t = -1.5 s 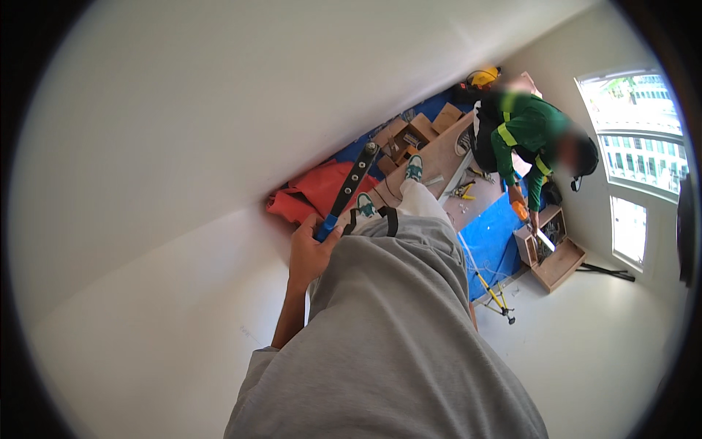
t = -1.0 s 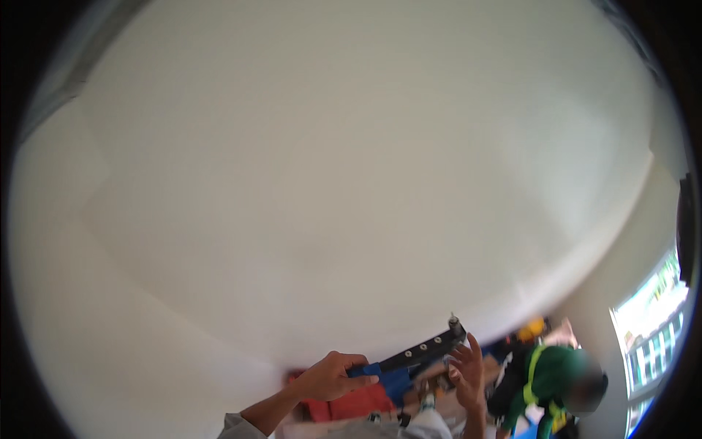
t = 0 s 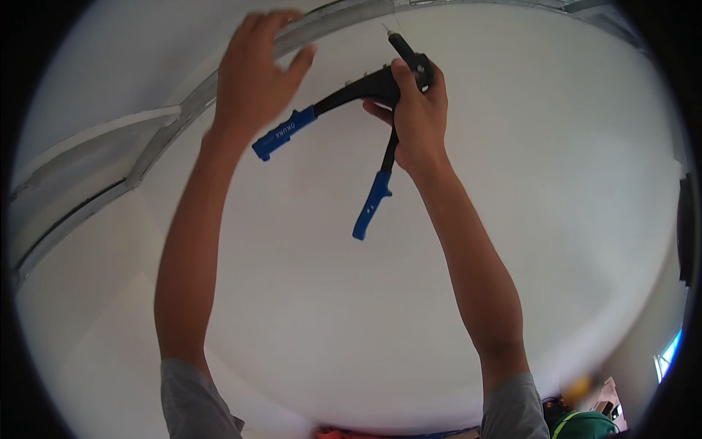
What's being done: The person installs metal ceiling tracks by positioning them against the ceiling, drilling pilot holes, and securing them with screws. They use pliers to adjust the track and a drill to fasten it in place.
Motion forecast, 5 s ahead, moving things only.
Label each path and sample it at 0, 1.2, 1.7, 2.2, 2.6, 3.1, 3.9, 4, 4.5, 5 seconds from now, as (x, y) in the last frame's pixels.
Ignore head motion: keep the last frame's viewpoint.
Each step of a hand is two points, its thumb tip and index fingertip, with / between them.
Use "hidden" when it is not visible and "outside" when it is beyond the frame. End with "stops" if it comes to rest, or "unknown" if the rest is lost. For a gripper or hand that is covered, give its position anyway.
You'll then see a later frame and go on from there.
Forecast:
black hand riveter with blue grips: (361, 90) (380, 94) (387, 101) (394, 73) (424, 69) (472, 69) (396, 101) (392, 108) (382, 128) (328, 146)
left hand: (327, 49)/(305, 17) (385, 31)/(354, 9) (396, 50)/(376, 36) (411, 38)/(396, 32) (366, 64)/(347, 38) (401, 25)/outside (344, 204)/(326, 108) (332, 205)/(318, 111) (340, 207)/(336, 122) (284, 190)/(279, 160)
right hand: (399, 63)/(409, 63) (422, 71)/(422, 65) (423, 76)/(423, 70) (428, 53)/(419, 50) (462, 52)/(451, 54) (510, 52)/(496, 59) (431, 70)/(438, 65) (460, 107)/(446, 94) (429, 154)/(361, 113) (329, 136)/(317, 146)

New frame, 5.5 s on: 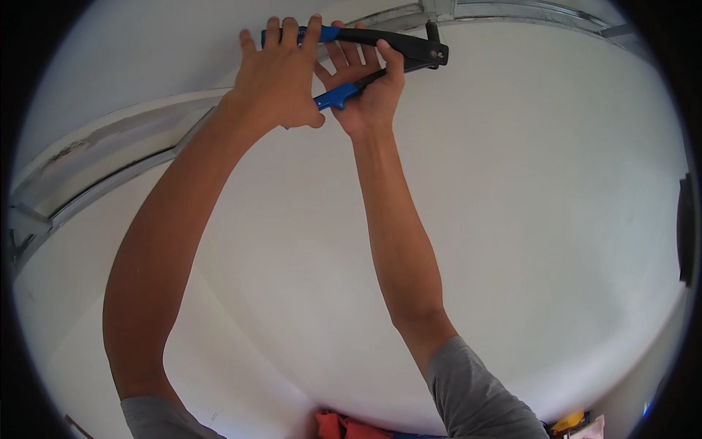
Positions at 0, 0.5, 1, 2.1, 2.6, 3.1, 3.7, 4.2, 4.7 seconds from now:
black hand riveter with blue grips: (374, 38) (404, 32) (421, 50) (429, 80) (437, 93) (452, 91) (422, 82) (429, 105) (433, 97)
left hand: (298, 95)/(310, 19) (326, 73)/(334, 10) (347, 83)/(348, 40) (380, 93)/(345, 68) (356, 149)/(355, 107) (411, 120)/(373, 93) (375, 91)/(336, 75) (368, 146)/(369, 113) (386, 75)/(338, 78)
right hand: (379, 48)/(357, 30) (418, 15)/(378, 1) (436, 24)/(402, 24) (475, 85)/(402, 49) (470, 76)/(418, 75) (480, 106)/(426, 69) (455, 74)/(421, 70) (453, 64)/(436, 90) (453, 115)/(409, 89)

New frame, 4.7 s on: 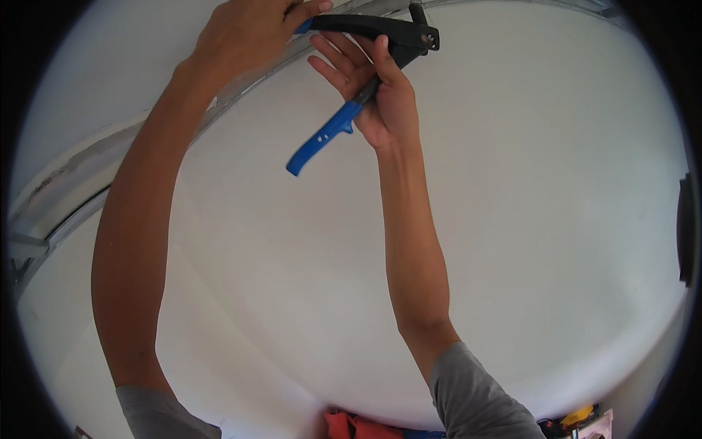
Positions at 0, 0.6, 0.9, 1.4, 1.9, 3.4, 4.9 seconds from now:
black hand riveter with blue grips: (372, 29) (423, 63) (439, 71) (479, 87) (404, 52) (355, 75) (466, 399)
left hand: (322, 15)/(282, 29) (370, 73)/(336, 75) (402, 102)/(365, 68) (419, 130)/(423, 94) (350, 62)/(315, 63) (304, 142)/(300, 84) (449, 399)/(460, 405)
right hand: (392, 38)/(346, 25) (463, 69)/(410, 51) (474, 61)/(432, 47) (502, 57)/(471, 61) (445, 58)/(377, 48) (376, 50)/(351, 58) (475, 392)/(465, 389)

